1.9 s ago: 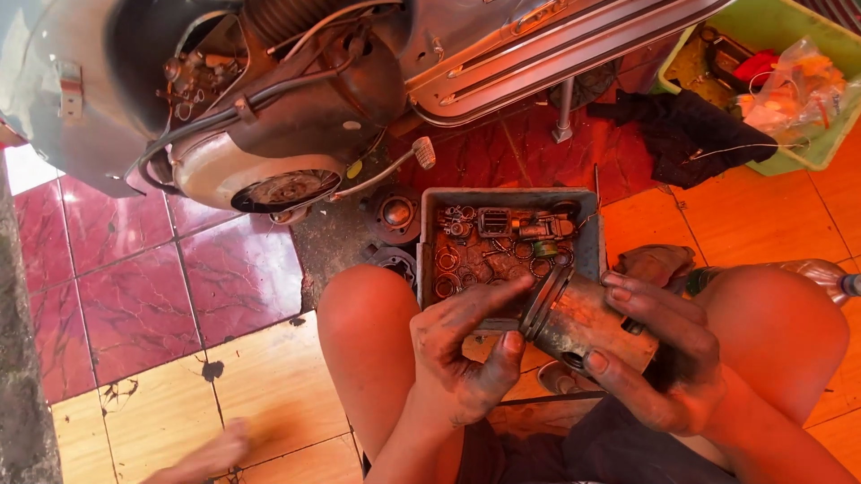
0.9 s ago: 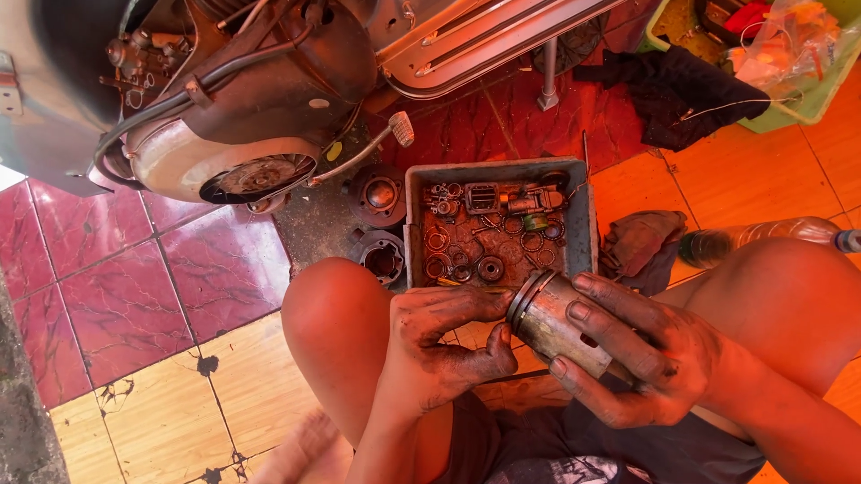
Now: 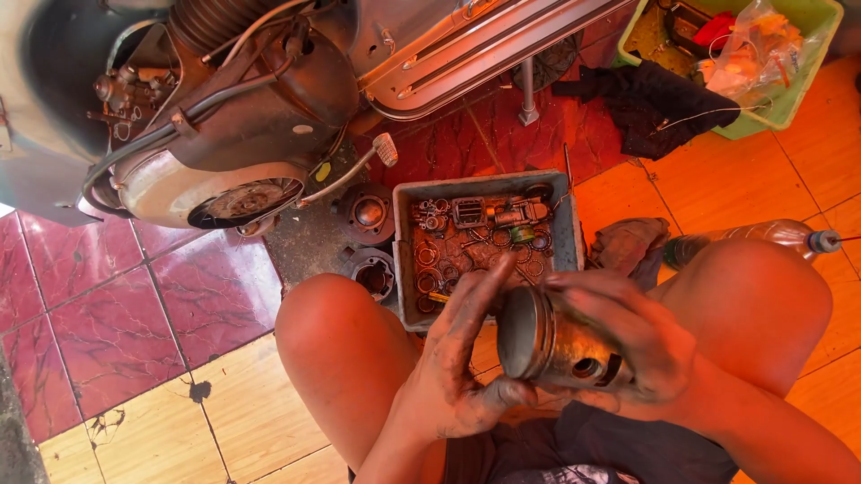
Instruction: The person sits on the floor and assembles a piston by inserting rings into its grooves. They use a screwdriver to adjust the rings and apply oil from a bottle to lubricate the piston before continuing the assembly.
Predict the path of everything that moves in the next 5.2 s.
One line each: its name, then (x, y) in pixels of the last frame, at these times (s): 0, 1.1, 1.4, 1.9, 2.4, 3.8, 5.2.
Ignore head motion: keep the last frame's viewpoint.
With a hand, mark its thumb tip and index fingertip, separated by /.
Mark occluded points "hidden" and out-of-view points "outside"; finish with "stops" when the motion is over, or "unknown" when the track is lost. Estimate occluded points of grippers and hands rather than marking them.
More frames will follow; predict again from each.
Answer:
metal engine piston: (558, 337) (545, 310) (540, 264) (536, 320) (528, 318) (436, 228) (447, 247)
left hand: (525, 393)/(508, 263) (518, 348)/(499, 276) (518, 306)/(485, 248) (497, 333)/(517, 265) (490, 330)/(512, 264) (415, 218)/(416, 210) (429, 260)/(410, 240)
right hand: (555, 396)/(585, 303) (550, 307)/(534, 283) (589, 245)/(526, 243) (562, 286)/(492, 306) (521, 341)/(489, 319) (446, 226)/(426, 200) (455, 248)/(441, 205)

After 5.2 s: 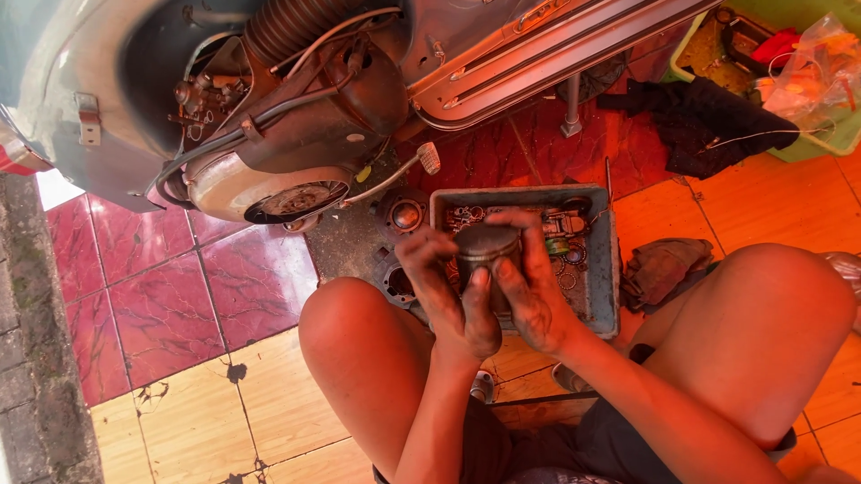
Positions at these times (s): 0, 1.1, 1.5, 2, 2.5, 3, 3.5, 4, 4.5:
metal engine piston: (488, 262) (520, 248) (607, 243) (602, 273) (596, 250) (583, 265) (558, 273) (554, 288) (560, 301)
left hand: (471, 274)/(453, 254) (504, 282)/(494, 207) (602, 301)/(593, 186) (601, 320)/(598, 215) (613, 306)/(585, 198) (583, 309)/(566, 209) (520, 265)/(540, 232) (507, 263)/(565, 245) (502, 276)/(566, 263)
right hand: (496, 264)/(484, 220) (545, 283)/(519, 211) (620, 280)/(581, 186) (615, 310)/(584, 209) (608, 278)/(590, 205) (602, 314)/(575, 223) (588, 324)/(588, 239) (599, 332)/(606, 265) (617, 338)/(623, 285)

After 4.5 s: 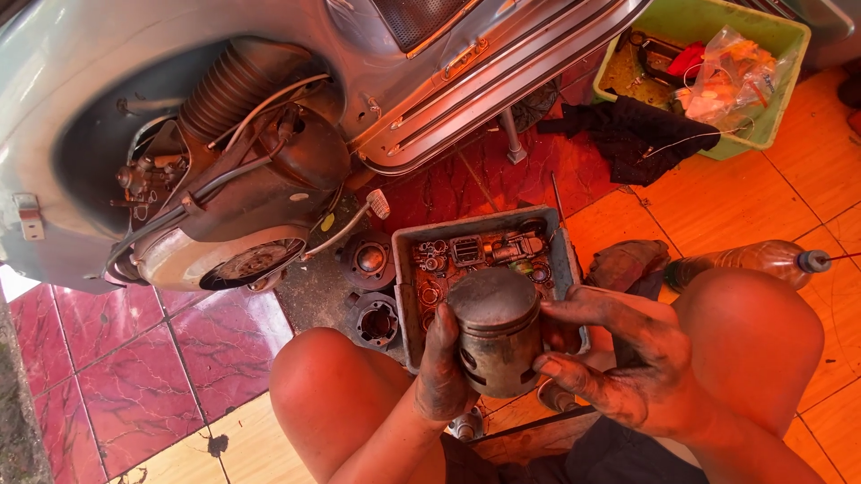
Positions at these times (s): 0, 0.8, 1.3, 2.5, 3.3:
metal engine piston: (498, 329) (513, 353) (514, 348) (530, 380) (489, 323)
left hand: (443, 311)/(507, 288) (469, 349)/(530, 313) (493, 388)/(520, 304) unknown
right hand: (547, 360)/(547, 307) (572, 355)/(544, 295) (572, 356)/(524, 297) (590, 384)/(549, 336) (498, 381)/(503, 266)

